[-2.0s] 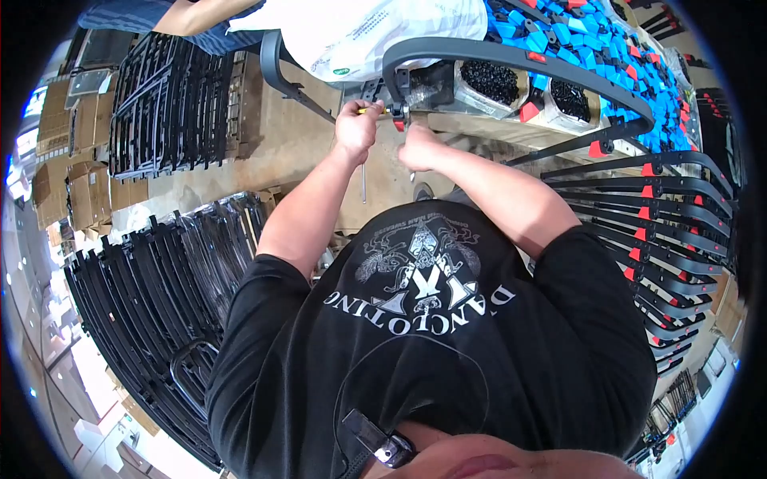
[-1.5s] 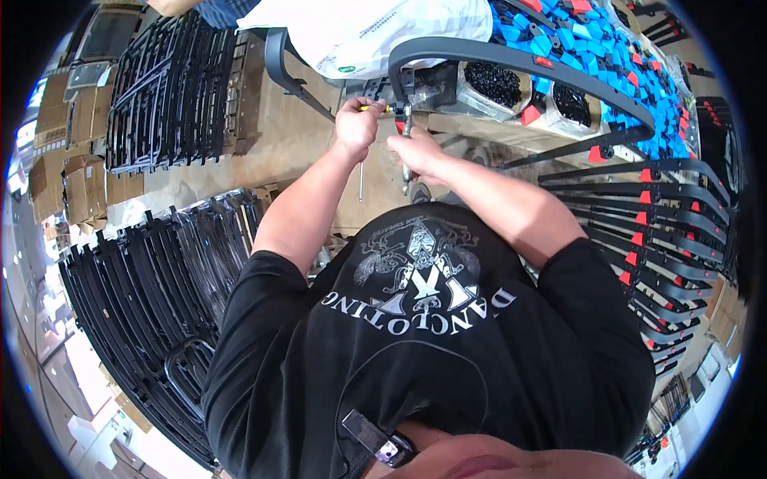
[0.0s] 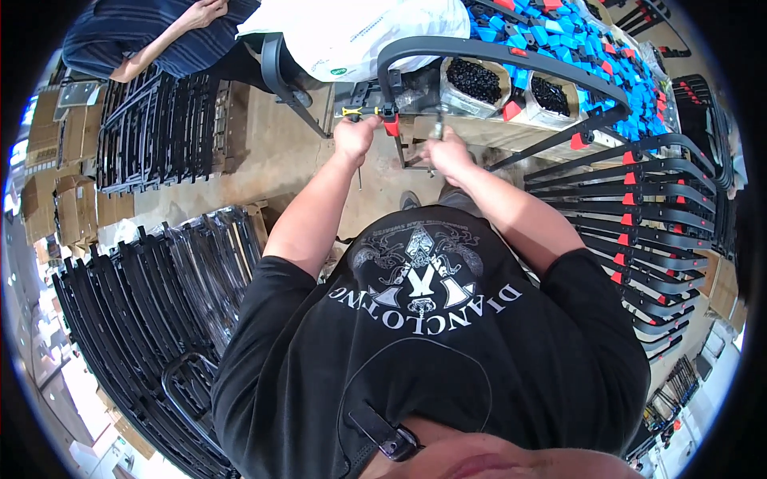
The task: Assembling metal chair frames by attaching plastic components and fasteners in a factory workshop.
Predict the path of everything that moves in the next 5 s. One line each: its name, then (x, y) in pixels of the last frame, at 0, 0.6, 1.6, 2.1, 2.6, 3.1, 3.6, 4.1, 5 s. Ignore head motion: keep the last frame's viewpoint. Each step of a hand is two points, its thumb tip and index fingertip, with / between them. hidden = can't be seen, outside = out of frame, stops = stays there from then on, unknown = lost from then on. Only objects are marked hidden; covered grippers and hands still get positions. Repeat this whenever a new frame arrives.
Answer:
yellow T-handle wrench: (356, 134) (522, 145) (589, 141) (588, 136) (594, 164) (590, 164) (595, 145) (595, 150) (594, 152)
silver ratchet wrench: (436, 137) (519, 183) (586, 169) (601, 167) (583, 161) (592, 169) (611, 144) (588, 174) (607, 166)
left hand: (379, 118)/(371, 123) (515, 158)/(510, 160) (578, 143)/(563, 127) (584, 150)/(578, 147) (566, 163)/(553, 154) (578, 166)/(570, 169) (594, 156)/(589, 164) (569, 165)/(560, 167) (591, 152)/(588, 161)
right hand: (429, 144)/(430, 138) (513, 141)/(496, 140) (598, 135)/(583, 138) (596, 132)/(581, 130) (596, 128)/(587, 144) (593, 131)/(582, 144) (598, 132)/(585, 139) (583, 131)/(577, 140) (581, 133)/(579, 139)

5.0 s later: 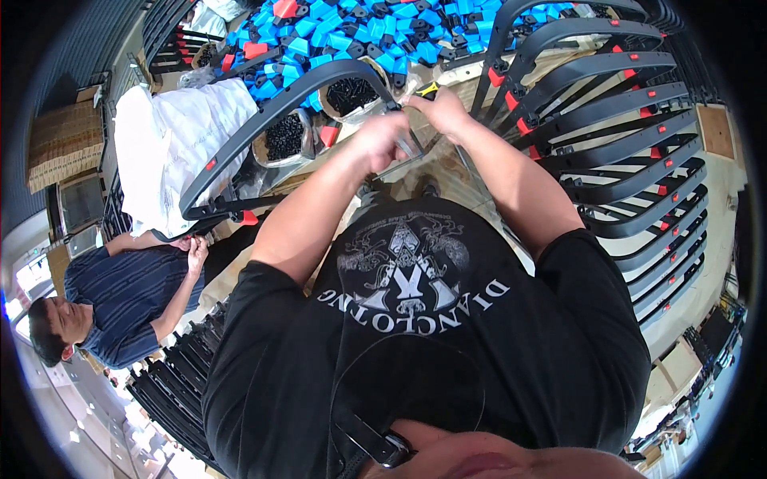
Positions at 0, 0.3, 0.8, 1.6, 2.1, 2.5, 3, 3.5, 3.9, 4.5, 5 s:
black metal chair frame with red fittings: (243, 135) (243, 135) (243, 135) (243, 135) (243, 135) (247, 135) (268, 127) (259, 136) (257, 136) (268, 137) (272, 135)
yellow T-handle wrench: (439, 105) (441, 108) (433, 111) (458, 116) (293, 151) (286, 155) stops
silver ratchet wrench: (403, 141) (410, 154) (408, 157) (272, 157) (269, 164) stops
left hand: (410, 121)/(416, 132) (415, 137)/(407, 143) (410, 139)/(395, 135) (286, 159)/(278, 153) (296, 229)/(295, 224) (257, 213)/(250, 209) (263, 217)/(264, 226) (258, 220)/(257, 229) (257, 220)/(258, 227) (259, 211)/(259, 222) (258, 219)/(259, 228)
right hand: (405, 101)/(422, 101) (406, 102)/(423, 101) (428, 143)/(440, 140) (423, 96)/(447, 80) (284, 145)/(289, 139) (395, 144)/(422, 134) (401, 114)/(417, 107) (404, 115)/(401, 111) (405, 110)/(405, 120) (399, 107)/(413, 119) (398, 119)/(416, 103)

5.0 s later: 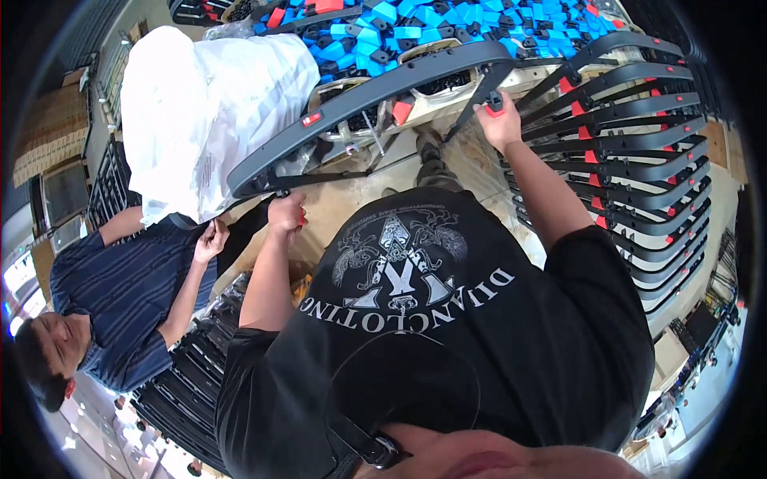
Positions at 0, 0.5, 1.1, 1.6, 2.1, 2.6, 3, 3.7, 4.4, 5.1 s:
black metal chair frame with red fittings: (360, 98) (360, 103) (352, 101) (349, 82) (350, 75) (337, 96) (350, 227) (594, 369) (665, 328) (669, 307)
left hand: (303, 196)/(303, 207) (299, 198)/(297, 210) (298, 196)/(298, 207) (304, 177)/(285, 179) (312, 183)/(290, 167) (314, 184)/(295, 178) (310, 212)/(301, 203) (538, 346)/(541, 337) (645, 334)/(643, 329) (643, 315)/(639, 311)
right hand: (476, 107)/(492, 96) (476, 115)/(480, 99) (480, 112)/(496, 98) (397, 153)/(407, 141) (364, 143)/(385, 130) (415, 40)/(449, 43) (446, 280)/(479, 251) (608, 390)/(632, 386) (501, 374)/(498, 370) (505, 363)/(500, 361)

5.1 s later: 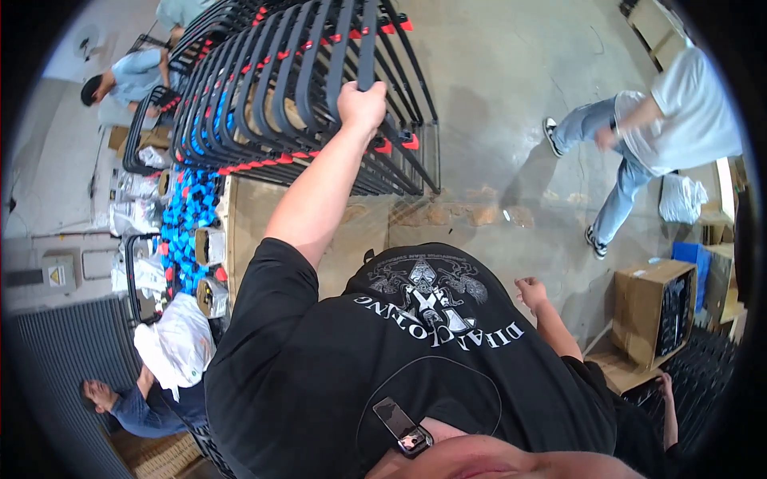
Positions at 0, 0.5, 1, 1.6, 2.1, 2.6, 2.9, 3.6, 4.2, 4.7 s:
black metal chair frame with red fittings: (368, 42) (378, 111) hidden hidden hidden hidden hidden hidden hidden hidden
left hand: (378, 86)/(375, 94) (363, 274)/(359, 274) (285, 439)/(285, 443) outside outside outside outside outside outside outside
right hand: (515, 281)/(518, 285) (451, 229)/(454, 224) (337, 279)/(342, 274) (315, 310)/(319, 305) (302, 270)/(306, 267) (291, 339)/(293, 335) (285, 426)/(286, 422) outside outside outside

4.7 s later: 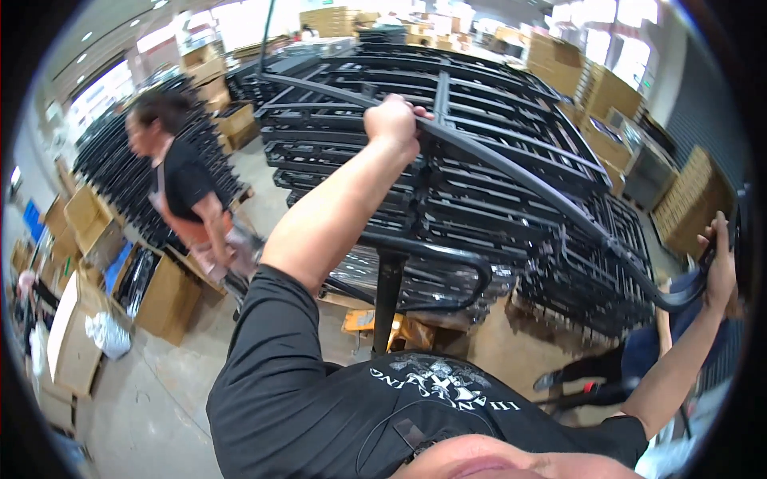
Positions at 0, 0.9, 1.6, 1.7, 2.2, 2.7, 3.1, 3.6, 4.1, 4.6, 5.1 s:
bare black metal chair frame: (491, 158) outside outside outside outside outside outside stops
left hand: (401, 100)/(406, 104) (561, 449)/(554, 457) (437, 472)/(428, 471) (448, 438)/(442, 438) (479, 443)/(474, 444) outside outside outside outside stops

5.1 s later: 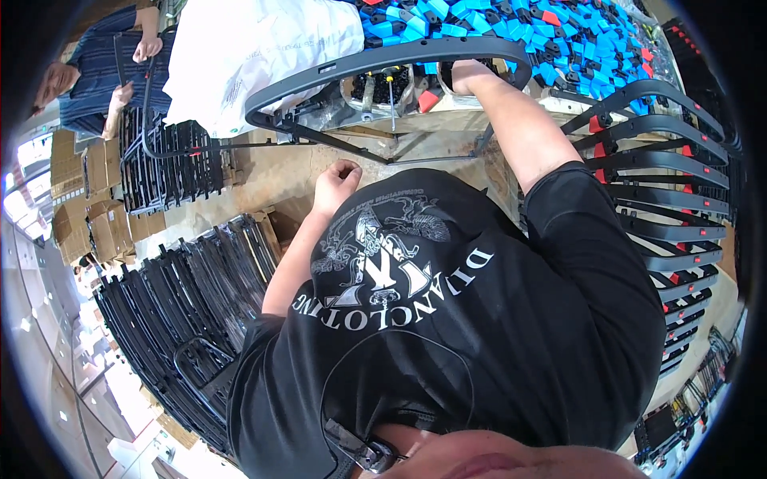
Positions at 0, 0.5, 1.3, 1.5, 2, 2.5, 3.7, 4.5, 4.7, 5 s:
handful of black bolts: hidden hidden (458, 131) (483, 170) (478, 209) (463, 194) (496, 156) (521, 198) (520, 200) (514, 202)
left hand: (357, 171)/(357, 171) (355, 178)/(356, 179) (397, 111)/(398, 106) (391, 92)/(383, 91) (395, 87)/(391, 85) (393, 85)/(388, 79) (432, 57)/(426, 51) (409, 4)/outside outside (399, 3)/outside
right hand: (452, 76)/(456, 76) (460, 75)/(460, 74) (459, 113)/(453, 119) (482, 152)/(479, 163) (477, 198)/(476, 206) (463, 175)/(463, 182) (496, 138)/(487, 143) (522, 184)/(516, 187) (523, 185)/(516, 188) (516, 189)/(511, 192)

